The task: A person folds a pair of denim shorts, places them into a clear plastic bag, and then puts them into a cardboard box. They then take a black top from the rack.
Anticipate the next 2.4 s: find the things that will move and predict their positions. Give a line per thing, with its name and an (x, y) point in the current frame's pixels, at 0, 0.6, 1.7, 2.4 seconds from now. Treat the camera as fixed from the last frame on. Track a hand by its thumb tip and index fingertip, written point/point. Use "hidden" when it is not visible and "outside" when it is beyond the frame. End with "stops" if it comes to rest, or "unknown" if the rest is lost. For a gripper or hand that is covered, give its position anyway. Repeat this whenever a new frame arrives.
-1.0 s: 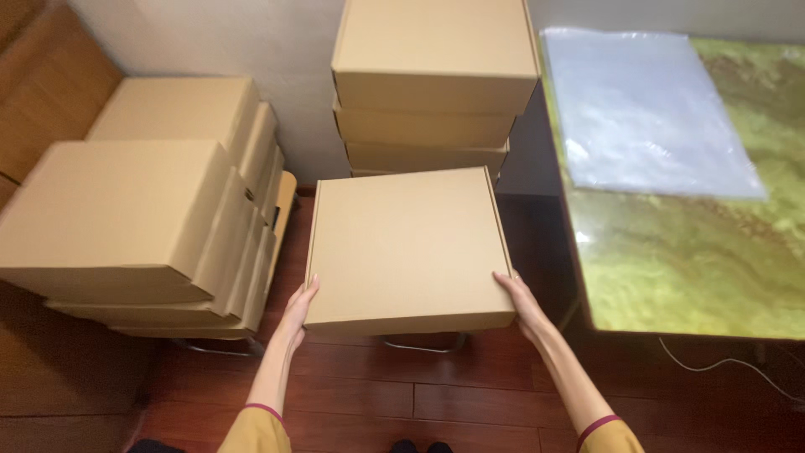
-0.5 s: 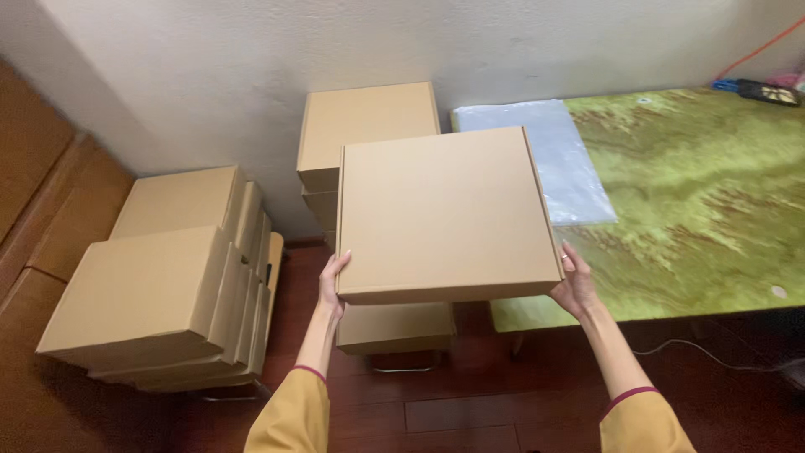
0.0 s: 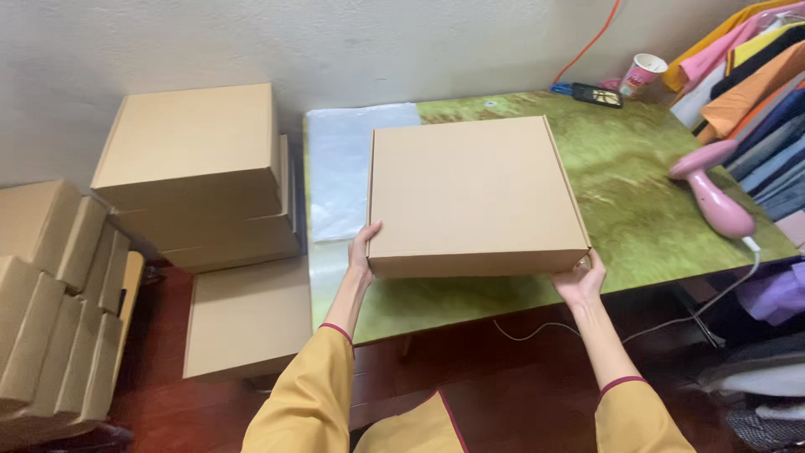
brown cardboard box with hinged lid: (473, 196) (558, 174) (590, 178) (571, 133)
left hand: (382, 223)/(378, 218) (499, 181)/(475, 187) (522, 185)/(482, 204) (494, 93)/(481, 102)
right hand: (586, 244)/(571, 243) (655, 194)/(634, 215) (681, 185)/(660, 188) (656, 92)/(642, 98)

